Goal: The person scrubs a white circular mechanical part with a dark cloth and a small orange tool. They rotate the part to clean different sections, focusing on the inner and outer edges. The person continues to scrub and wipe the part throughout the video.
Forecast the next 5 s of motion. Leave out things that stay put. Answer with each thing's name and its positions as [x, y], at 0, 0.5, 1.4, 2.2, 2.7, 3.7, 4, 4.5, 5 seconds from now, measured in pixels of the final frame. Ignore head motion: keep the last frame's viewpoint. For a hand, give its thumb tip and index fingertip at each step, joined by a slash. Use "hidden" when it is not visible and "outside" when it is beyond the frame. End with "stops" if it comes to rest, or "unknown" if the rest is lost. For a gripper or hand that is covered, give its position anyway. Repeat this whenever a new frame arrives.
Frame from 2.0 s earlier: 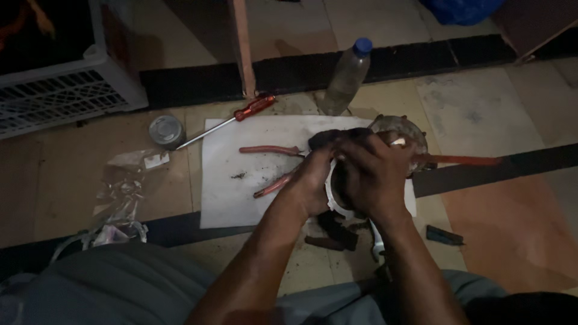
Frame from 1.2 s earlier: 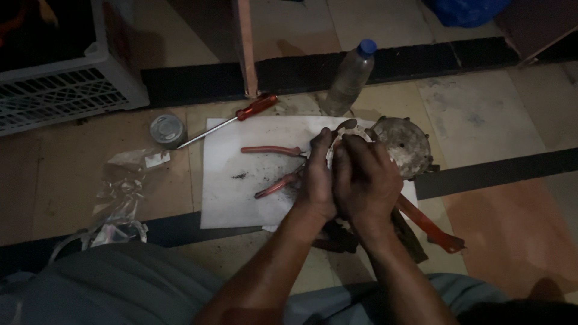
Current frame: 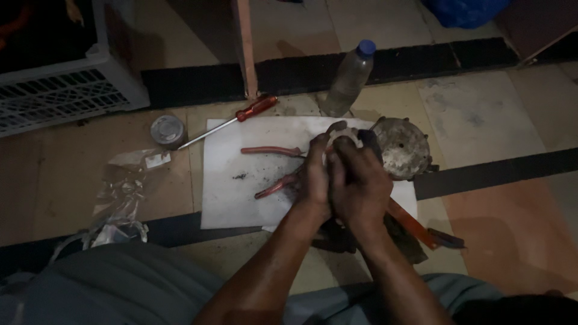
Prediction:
white toothed clutch ring: [349, 160] [341, 155] [358, 169] [344, 163] [343, 161] [339, 158] [325, 145] [330, 142] [327, 162]
orange hacksaw blade: [390, 206] [390, 199] [408, 202] [341, 134] [340, 131] [321, 139] [366, 135] [413, 179] [392, 190]
left hand: [321, 138]/[348, 142] [305, 139]/[334, 137] [321, 152]/[359, 131] [320, 141]/[352, 134] [318, 142]/[348, 134] [310, 145]/[336, 132] [282, 142]/[301, 94] [279, 132]/[337, 103] [294, 126]/[348, 118]
right hand: [334, 157]/[340, 139] [328, 160]/[330, 143] [366, 143]/[366, 123] [348, 141]/[356, 125] [348, 145]/[353, 127] [331, 153]/[333, 137] [367, 143]/[368, 135] [367, 136]/[365, 122] [321, 158]/[323, 141]

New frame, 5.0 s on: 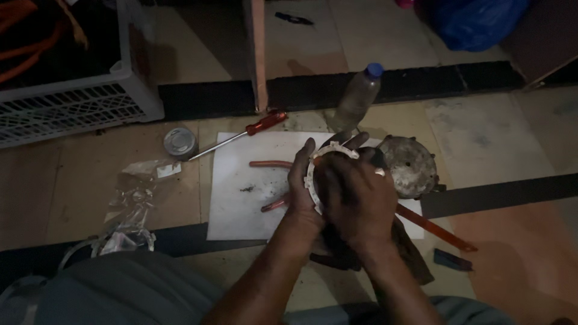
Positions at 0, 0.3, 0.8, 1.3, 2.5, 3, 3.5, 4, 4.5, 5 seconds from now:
white toothed clutch ring: [334, 179] [350, 177] [349, 172] [351, 172] [352, 175] [350, 174] [352, 174] [352, 179] [353, 175] [347, 170]
orange hacksaw blade: [399, 209] [415, 209] [399, 209] [399, 213] [394, 219] [394, 215] [396, 219] [402, 218] [397, 215] [391, 218]
left hand: [303, 142]/[356, 137] [300, 146]/[358, 140] [303, 146]/[351, 149] [311, 143]/[350, 148] [318, 143]/[350, 148] [315, 145]/[354, 151] [321, 142]/[352, 147] [318, 143]/[352, 141] [314, 141]/[346, 144] [310, 141]/[351, 143]
right hand: [329, 175]/[331, 158] [355, 159]/[353, 146] [333, 171]/[333, 157] [338, 168]/[337, 152] [342, 168]/[344, 154] [335, 174]/[335, 160] [342, 170]/[344, 153] [345, 166]/[348, 149] [340, 170]/[342, 156] [330, 180]/[330, 163]

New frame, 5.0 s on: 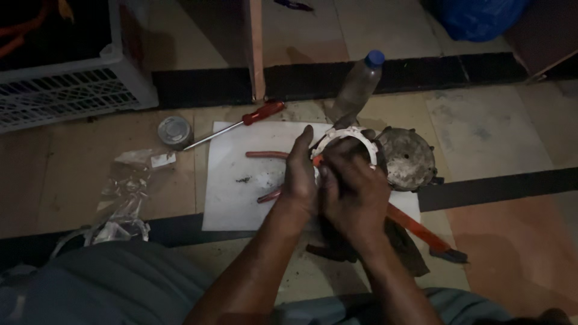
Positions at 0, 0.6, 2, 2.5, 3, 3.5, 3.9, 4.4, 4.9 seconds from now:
white toothed clutch ring: [345, 161] [351, 170] [318, 149] [278, 120] [351, 164] [368, 184] [352, 173] [360, 168] [367, 178]
orange hacksaw blade: [388, 209] [392, 221] [377, 150] [403, 267] stops
small dark abrasive cloth strip: [323, 252] [323, 252] [323, 252] [315, 249] [337, 206] [377, 159] [370, 161] [357, 172] [356, 166]
left hand: [308, 130]/[350, 133] [319, 135]/[358, 134] [283, 117]/[319, 113] [223, 107]/[260, 83] [310, 135]/[357, 143] [331, 145]/[362, 146] [318, 131]/[363, 130] [329, 140]/[361, 145] [335, 142]/[370, 144]
right hand: [328, 170]/[329, 153] [349, 153]/[356, 139] [383, 144]/[384, 132] [326, 248]/[332, 237] [338, 187]/[335, 167] [368, 159]/[370, 156] [363, 168]/[369, 151] [345, 175]/[347, 159] [358, 164]/[362, 151]

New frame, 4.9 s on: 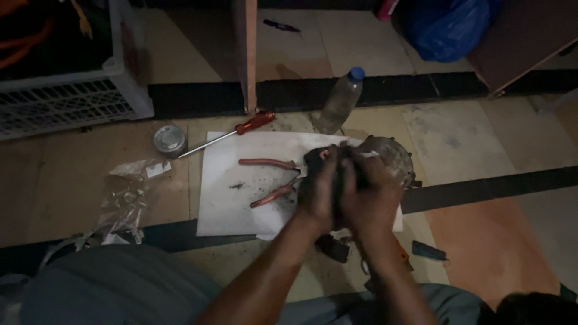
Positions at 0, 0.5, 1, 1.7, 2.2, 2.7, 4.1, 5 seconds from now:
white toothed clutch ring: [352, 181] [333, 164] [341, 166] [332, 153] [344, 171] [348, 177] [337, 170] [350, 178]
small dark abrasive cloth strip: [344, 162] [316, 203] [334, 165] [316, 188] [331, 172] hidden [358, 160] hidden
left hand: [323, 148]/[354, 150] [299, 136]/[347, 144] [296, 135]/[336, 139] [299, 133]/[335, 122] [309, 132]/[360, 130] [326, 142]/[357, 135] [310, 142]/[345, 129] [321, 149]/[351, 148]
right hand: [345, 166]/[348, 154] [321, 189]/[320, 177] [326, 177]/[329, 168] [321, 192]/[324, 170] [337, 178]/[335, 155] [343, 167]/[343, 151] [358, 166]/[357, 149] [342, 169]/[344, 159]

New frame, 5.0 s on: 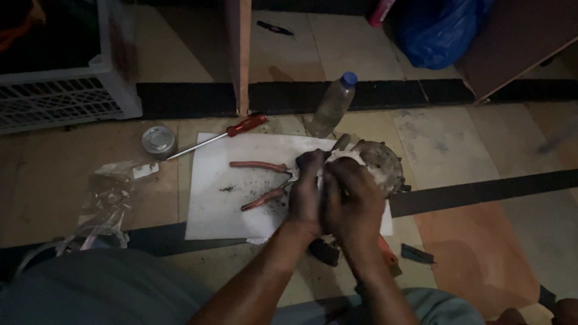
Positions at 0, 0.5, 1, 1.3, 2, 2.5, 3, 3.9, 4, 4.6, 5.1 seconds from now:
white toothed clutch ring: [343, 181] [345, 182] [346, 188] [346, 185] [347, 186] [346, 189] [347, 192] [294, 134] [301, 118] [273, 69] [277, 149]
left hand: [314, 151]/[345, 151] [320, 150]/[354, 152] [323, 154]/[349, 152] [323, 156]/[352, 157] [324, 158]/[349, 154] [320, 155]/[353, 145] [324, 154]/[356, 154] [245, 113]/[277, 83] [246, 100]/[277, 60] [177, 50]/outside [214, 115]/[272, 99]
right hand: [335, 172]/[338, 162] [336, 167]/[341, 156] [340, 170]/[345, 160] [340, 168]/[342, 163] [342, 168]/[343, 160] [342, 167]/[344, 157] [349, 165]/[350, 159] [295, 190]/[300, 181] [291, 189]/[297, 178] [287, 184]/[293, 175] [291, 197]/[292, 182]

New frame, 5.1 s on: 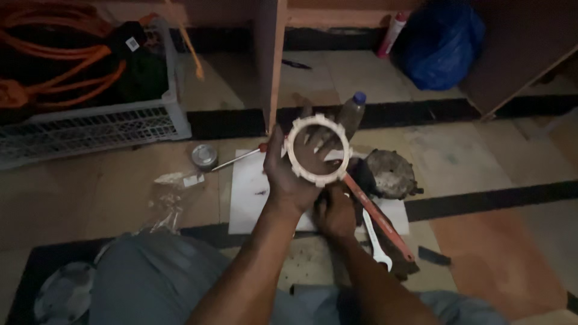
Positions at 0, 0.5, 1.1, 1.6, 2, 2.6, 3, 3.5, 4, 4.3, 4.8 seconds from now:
white toothed clutch ring: [318, 151] [337, 190] [352, 212] [352, 216] [346, 208] [341, 200] [353, 211] [350, 215] [352, 218] [350, 216] [351, 212]
small dark abrasive cloth strip: hidden hidden hidden hidden [392, 196] [373, 200] [359, 191] [346, 204] [353, 205] [346, 209] [343, 208]
left hand: [273, 125]/[314, 114] [319, 175]/[338, 158] [335, 179]/[359, 183] [328, 180]/[361, 188] [319, 172]/[354, 173] [318, 176]/[344, 166] [333, 183]/[352, 178] [333, 185]/[355, 176] [340, 189]/[358, 180] stops
right hand: [323, 200]/[324, 187] [364, 208]/[365, 201] [348, 208]/[347, 195] [351, 214]/[349, 198] [383, 195]/[383, 189] [369, 198]/[375, 188] [359, 199]/[361, 190] [341, 205]/[343, 200] [349, 204]/[353, 198] [346, 205]/[349, 199] [345, 203]/[347, 196]

